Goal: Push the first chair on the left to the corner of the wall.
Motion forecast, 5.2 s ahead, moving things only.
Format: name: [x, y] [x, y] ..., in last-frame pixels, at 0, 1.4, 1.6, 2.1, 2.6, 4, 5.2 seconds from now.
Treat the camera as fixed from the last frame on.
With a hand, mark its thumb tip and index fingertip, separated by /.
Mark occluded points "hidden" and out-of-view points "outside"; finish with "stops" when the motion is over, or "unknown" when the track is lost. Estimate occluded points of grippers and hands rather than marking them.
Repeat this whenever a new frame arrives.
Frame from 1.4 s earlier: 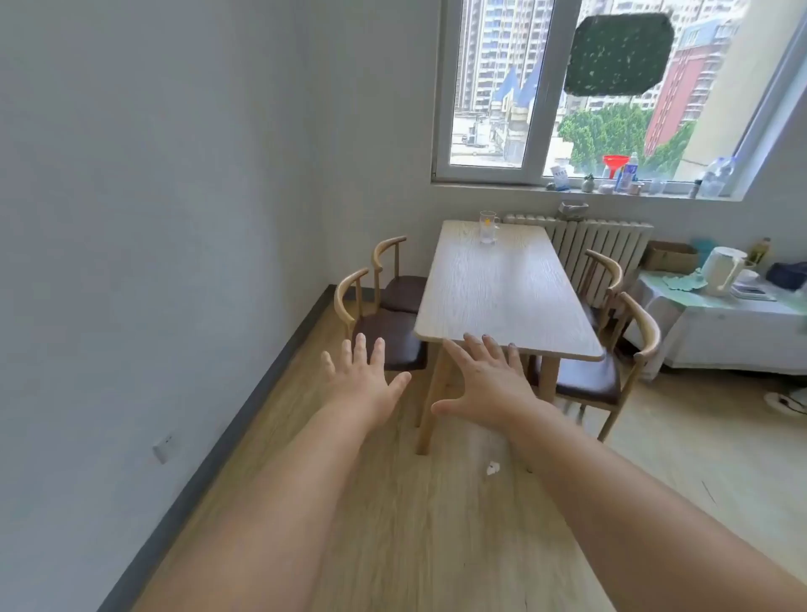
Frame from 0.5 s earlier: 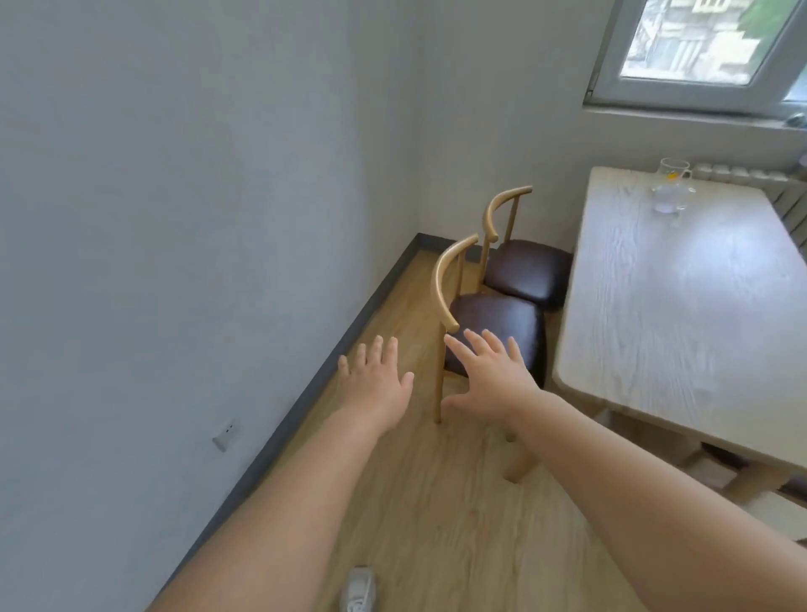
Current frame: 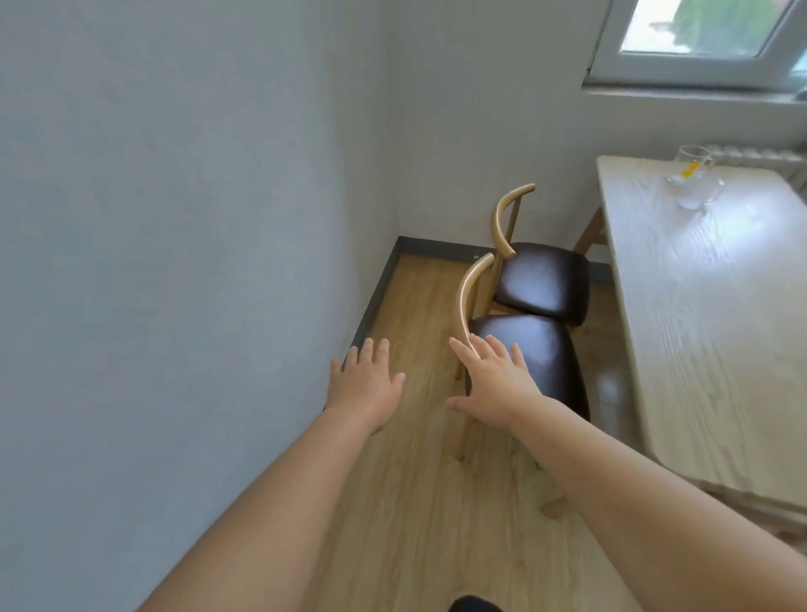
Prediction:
wooden chair with brown seat: [540, 278] [540, 278] [540, 278] [540, 278] [543, 272] [469, 236] [433, 226]
left hand: [399, 368]/[381, 335] [457, 191]/[465, 182] [475, 191]/[482, 182] [496, 208]/[495, 205] [504, 230]/[493, 235] [429, 194]/[422, 200] [385, 178]/[383, 178]
right hand: [444, 399]/[452, 332] [466, 216]/[489, 201] [484, 210]/[508, 199] [501, 232]/[523, 228] [498, 251]/[502, 253] [431, 213]/[432, 210] [394, 189]/[400, 195]

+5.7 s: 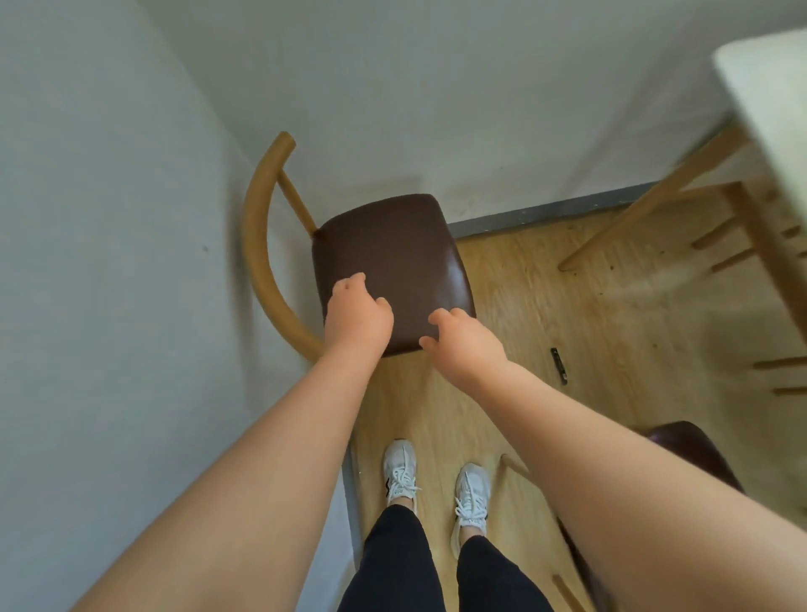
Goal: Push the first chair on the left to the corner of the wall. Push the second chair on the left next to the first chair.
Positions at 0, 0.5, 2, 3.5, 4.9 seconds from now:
wooden chair with brown seat: [687, 454] [687, 454] [691, 570] [635, 548] [426, 494]
left hand: [373, 293]/[356, 268] [590, 346]/[597, 307] outside outside outside
right hand: [423, 331]/[432, 314] [648, 392]/[658, 383] outside outside outside

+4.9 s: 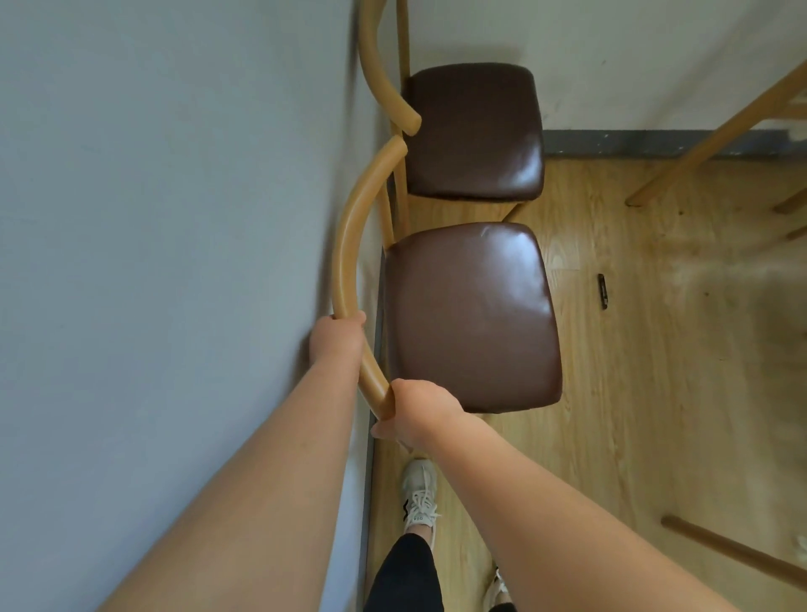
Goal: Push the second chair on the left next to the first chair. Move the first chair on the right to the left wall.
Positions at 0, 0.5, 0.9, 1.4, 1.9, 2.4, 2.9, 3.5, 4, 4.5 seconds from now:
left hand: [361, 312]/[350, 326] [343, 320]/[340, 320] [425, 384]/[408, 348] [765, 522]/[733, 460] outside outside outside outside outside outside
right hand: [374, 428]/[392, 407] [378, 418]/[397, 403] [492, 444]/[502, 415] outside outside outside unknown

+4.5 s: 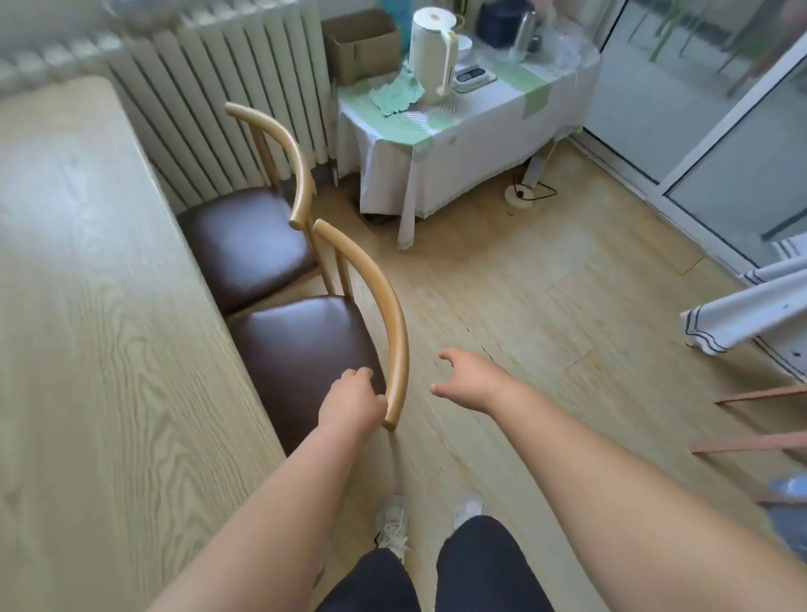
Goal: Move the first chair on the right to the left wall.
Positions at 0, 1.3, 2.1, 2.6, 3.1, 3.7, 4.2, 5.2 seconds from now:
wooden chair with brown seat: [309, 360] [317, 352] [383, 377] [418, 420] [427, 415] [451, 447] [486, 525] outside
left hand: [376, 395]/[366, 368] [406, 375]/[392, 366] [457, 445]/[445, 424] [464, 535]/[461, 507] [475, 503]/[476, 511] [510, 547]/[505, 550] outside outside
right hand: [432, 383]/[441, 349] [390, 324]/[394, 322] [465, 389]/[470, 386] [508, 466]/[509, 464] [512, 418]/[513, 415] [533, 449]/[541, 450] [565, 515]/[574, 512] outside

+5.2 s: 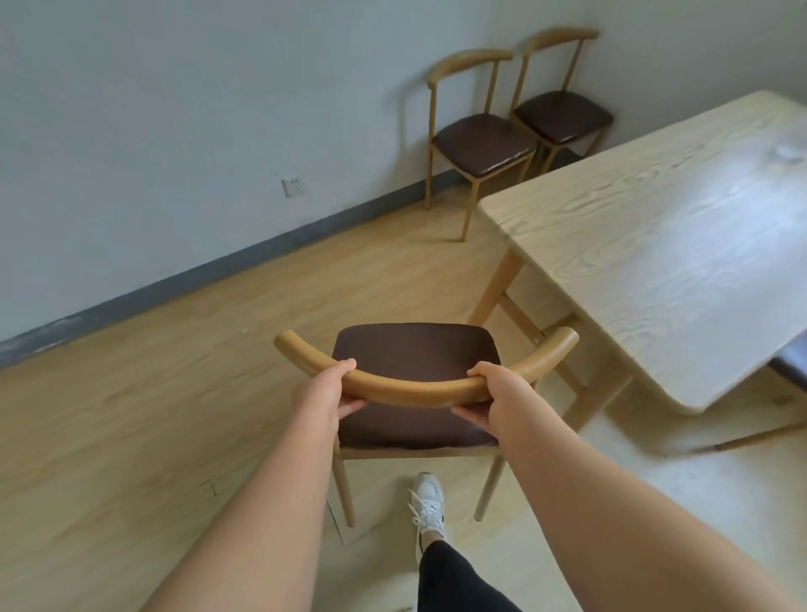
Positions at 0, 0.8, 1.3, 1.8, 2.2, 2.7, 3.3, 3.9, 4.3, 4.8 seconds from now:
wooden chair with brown seat: [416, 372] [356, 257] [377, 216] [408, 191] [422, 196] [402, 209] [400, 205] [398, 200] [390, 197] [391, 190]
left hand: [359, 363]/[340, 374] [291, 196]/[281, 215] [327, 128]/[316, 143] [365, 108]/[357, 122] [368, 119]/[364, 129] [338, 137]/[334, 143] [335, 158]/[333, 158] [333, 116]/[337, 121] [328, 108]/[338, 108] [324, 101]/[332, 105]
right hand: [457, 376]/[478, 386] [362, 202]/[374, 211] [379, 149]/[386, 161] [405, 124]/[408, 135] [390, 139]/[390, 148] [379, 171]/[380, 192] [378, 178]/[378, 181] [324, 147]/[326, 152] [312, 128]/[317, 129] [317, 115]/[325, 116]

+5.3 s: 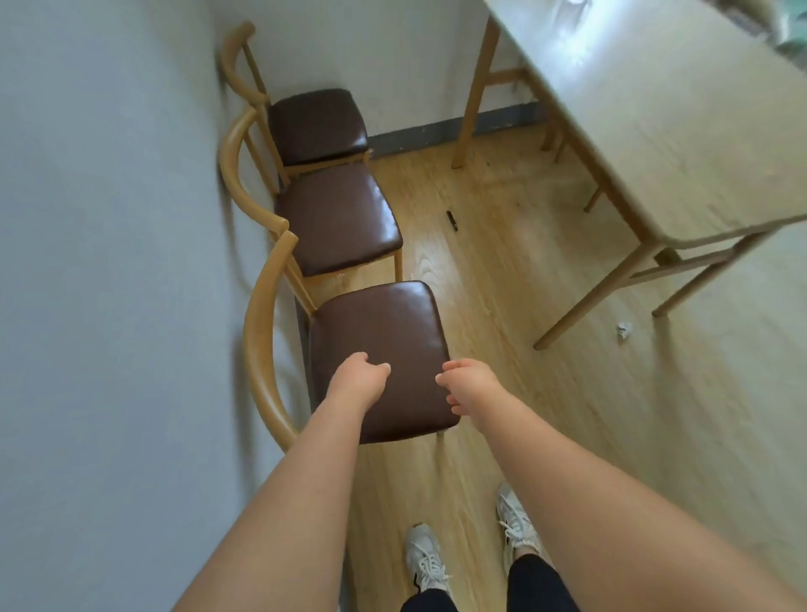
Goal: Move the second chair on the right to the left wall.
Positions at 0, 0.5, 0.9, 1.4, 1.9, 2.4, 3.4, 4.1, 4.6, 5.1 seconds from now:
wooden chair with brown seat: hidden [776, 34] [776, 34] [776, 34] [776, 34] [776, 34] [767, 12] [713, 43] [741, 50] [806, 78]
left hand: [383, 362]/[362, 351] [694, 340]/[657, 320] outside outside outside outside outside [785, 40]/[767, 49] outside/[802, 62] outside
right hand: [437, 379]/[439, 367] [765, 365]/[755, 360] outside outside outside outside outside [770, 27]/[761, 38] [806, 44]/[796, 54] outside

